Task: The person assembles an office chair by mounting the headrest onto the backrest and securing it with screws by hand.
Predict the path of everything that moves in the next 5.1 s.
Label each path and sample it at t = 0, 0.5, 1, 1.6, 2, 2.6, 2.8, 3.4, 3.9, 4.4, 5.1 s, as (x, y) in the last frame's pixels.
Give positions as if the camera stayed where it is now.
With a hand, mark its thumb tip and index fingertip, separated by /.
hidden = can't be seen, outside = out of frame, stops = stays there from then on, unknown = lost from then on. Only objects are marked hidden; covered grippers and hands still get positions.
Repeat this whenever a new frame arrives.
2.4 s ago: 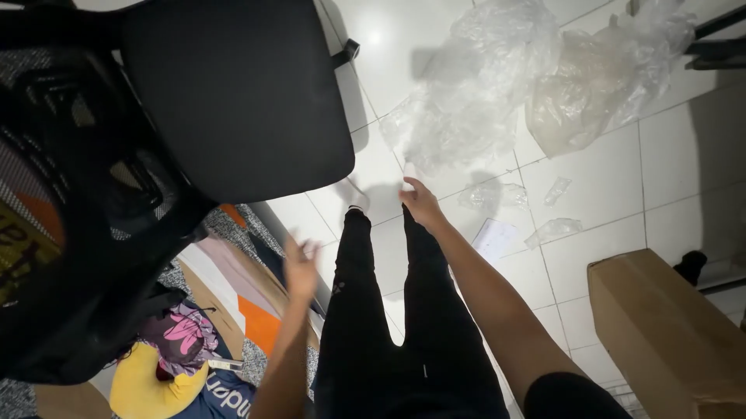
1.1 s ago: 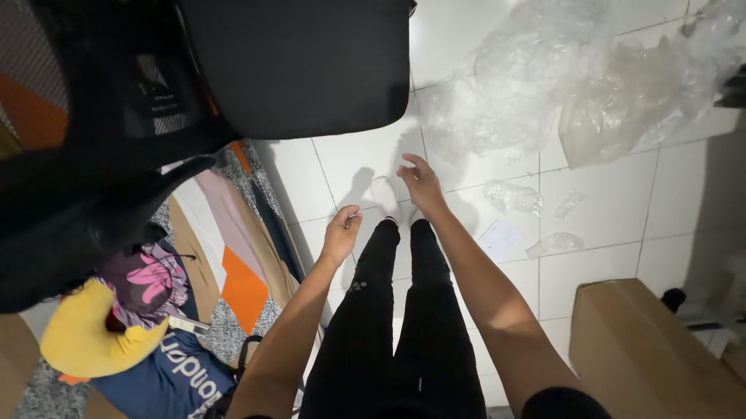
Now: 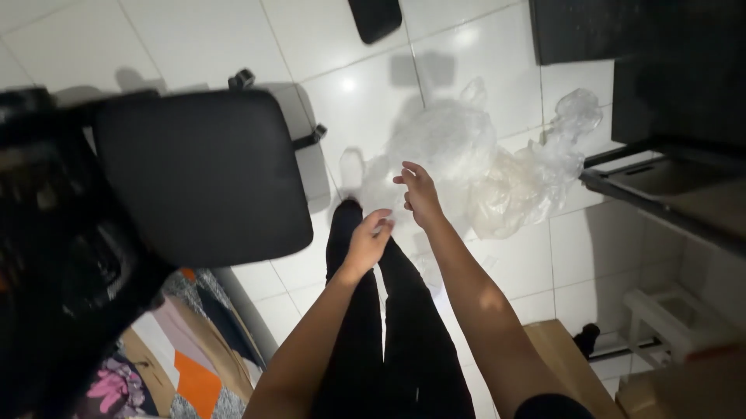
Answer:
black chair headrest: (375, 16) (375, 16) (463, 100) (505, 224) (561, 291) (539, 336) (529, 336) (570, 297) (556, 281) (559, 281) (566, 285)
left hand: (392, 224)/(390, 212) (395, 181)/(394, 174) (415, 173)/(416, 168) (470, 194)/(468, 189) (509, 266)/(506, 253) (486, 318)/(489, 309) (482, 325)/(485, 313) (525, 295)/(521, 289) (529, 288)/(524, 284) stops
right hand: (405, 173)/(404, 165) (440, 142)/(451, 142) (454, 118)/(456, 119) (462, 263)/(478, 255) (489, 307)/(509, 296) (482, 351)/(509, 338) (494, 354)/(510, 346) (544, 291)/(547, 287) (545, 265)/(547, 270) (579, 272)/(586, 271) (566, 272)/(566, 275)

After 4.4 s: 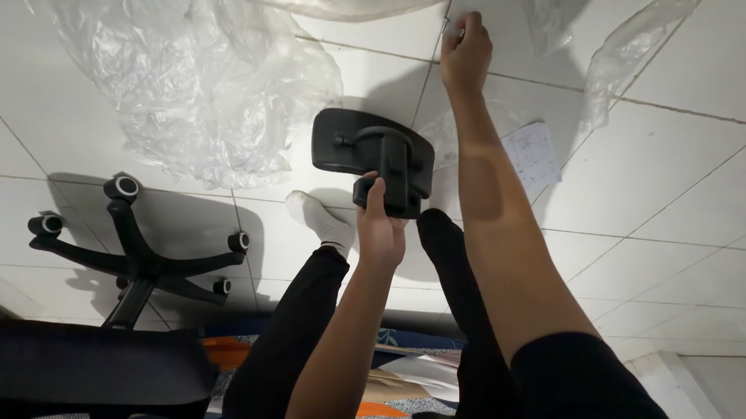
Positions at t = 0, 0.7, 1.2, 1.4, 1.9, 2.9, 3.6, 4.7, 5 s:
black chair headrest: (374, 155) (379, 154) (345, 317) outside outside outside outside hidden hidden
black mesh office chair: (111, 349) (111, 349) (111, 349) (111, 349) (111, 349) (111, 349) (111, 349) outside outside
silver screw: hidden (438, 78) (438, 293) outside outside outside outside hidden hidden
left hand: (378, 184)/(379, 174) (378, 180)/(377, 172) (368, 351)/(366, 328) outside outside outside outside outside outside
right hand: (456, 32)/(461, 21) (432, 66)/(435, 71) (452, 281)/(440, 281) (393, 416)/(380, 412) outside outside outside outside outside

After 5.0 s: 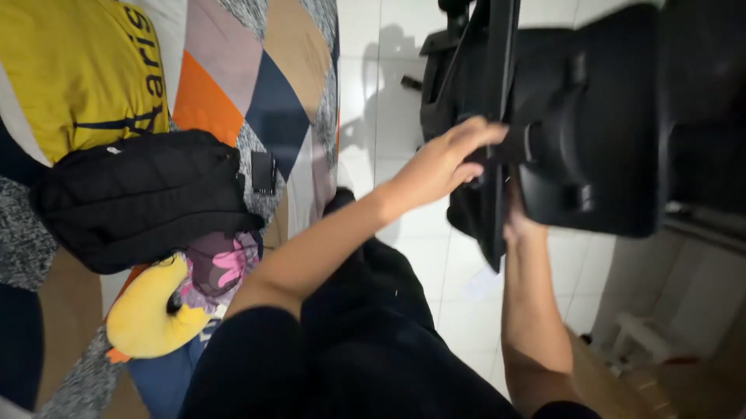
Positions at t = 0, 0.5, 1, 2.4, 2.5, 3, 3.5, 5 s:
black chair headrest: (583, 134) (578, 115) (554, 126) (607, 177) (597, 180) (588, 154) (576, 183) (580, 173)
black mesh office chair: (484, 116) (483, 104) (543, 58) (496, 175) stops
left hand: (483, 173)/(504, 129) (478, 152)/(495, 103) (460, 164)/(492, 125) (538, 208)/(577, 168) (541, 203)/(582, 171) (544, 190)/(569, 161) (516, 202)/(547, 183) (504, 208)/(524, 204)
right hand: (512, 166)/(515, 153) (510, 162)/(514, 151) (544, 199)/(540, 203) (521, 236)/(527, 241) (524, 234)/(529, 240) (521, 226)/(525, 229) (518, 223)/(521, 227) (527, 235)/(538, 242)

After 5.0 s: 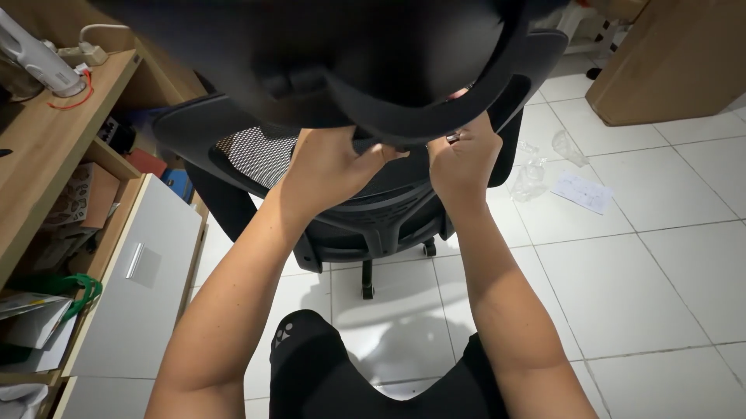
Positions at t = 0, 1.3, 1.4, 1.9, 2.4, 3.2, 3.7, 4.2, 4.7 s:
black chair headrest: (350, 64) (308, 44) (306, 35) (356, 21) outside (353, 7) (360, 13) (366, 24) (382, 36)
silver screw: (452, 137) (433, 132) (435, 128) (429, 110) (429, 85) (424, 91) (438, 97) (441, 171) (408, 157)
left hand: (403, 152)/(395, 128) (385, 160)/(376, 135) (378, 153)/(366, 126) (367, 114)/(346, 69) (370, 79)/(332, 54) (382, 83)/(334, 53) (387, 81)/(340, 51) (388, 81)/(348, 56) (387, 86)/(349, 65)
right hand: (434, 116)/(443, 103) (413, 117)/(422, 98) (410, 115)/(418, 101) (402, 104)/(412, 95) (402, 71)/(413, 69) (405, 74)/(413, 75) (414, 75)/(423, 71) (443, 147)/(442, 131) (414, 152)/(409, 139)

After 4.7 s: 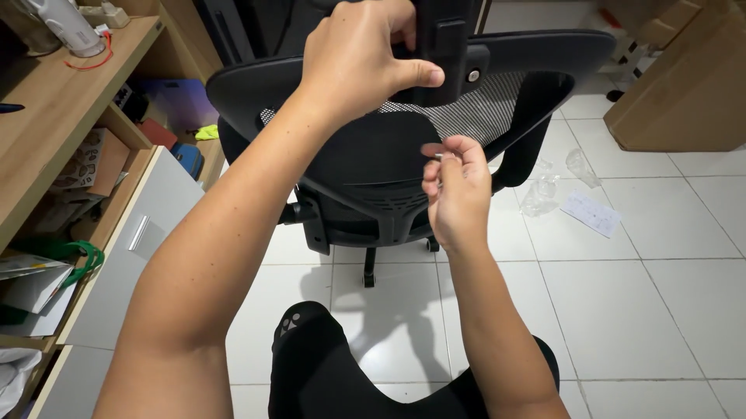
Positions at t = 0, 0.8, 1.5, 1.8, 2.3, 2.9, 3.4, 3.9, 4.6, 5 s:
black chair headrest: (441, 29) (449, 37) (449, 36) (454, 28) (451, 17) outside outside outside outside outside
silver screw: (442, 156) (410, 88) hidden hidden hidden hidden hidden hidden hidden hidden
left hand: (438, 81)/(401, 55) (445, 69)/(407, 58) (448, 62)/(410, 54) (451, 61)/(414, 52) (451, 60)/(411, 47) (446, 61)/(413, 43) (417, 55)/(401, 23) (397, 57)/(384, 29) (397, 52)/(387, 29) (404, 69)/(378, 39)
right hand: (449, 151)/(445, 138) (402, 89)/(418, 89) (399, 82)/(411, 85) (404, 84)/(413, 78) (405, 84)/(412, 79) (412, 82)/(410, 76) (409, 86)/(402, 61) (418, 91)/(399, 65) (458, 52)/(465, 32) (466, 34)/(473, 17)

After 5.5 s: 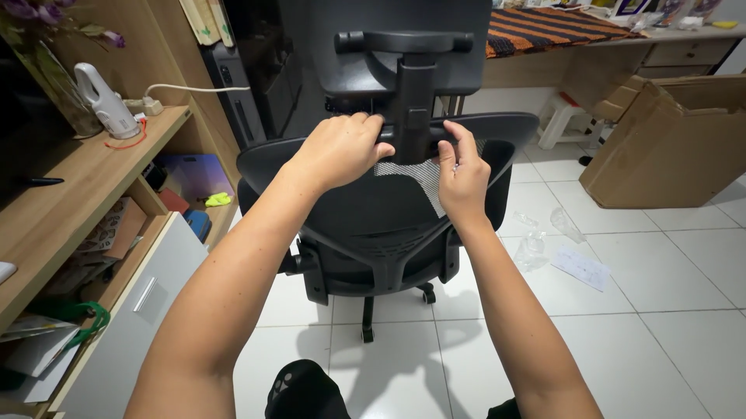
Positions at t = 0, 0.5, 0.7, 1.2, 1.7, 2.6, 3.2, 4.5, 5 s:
black chair headrest: (406, 56) (396, 64) (397, 68) (404, 70) (420, 81) (410, 89) (409, 94) (410, 81) (411, 81)
left hand: (394, 153)/(374, 126) (393, 159)/(375, 126) (389, 161)/(377, 127) (392, 156)/(376, 131) (398, 149)/(384, 113) (396, 160)/(430, 124) (395, 161)/(425, 124) (399, 159)/(432, 122) (402, 159)/(433, 120)
right hand: (441, 141)/(444, 124) (441, 139)/(446, 119) (440, 139)/(444, 123) (444, 144)/(451, 124) (452, 157)/(458, 135) (436, 156)/(458, 129) (439, 155)/(459, 130) (408, 161)/(411, 150) (401, 162)/(405, 158)

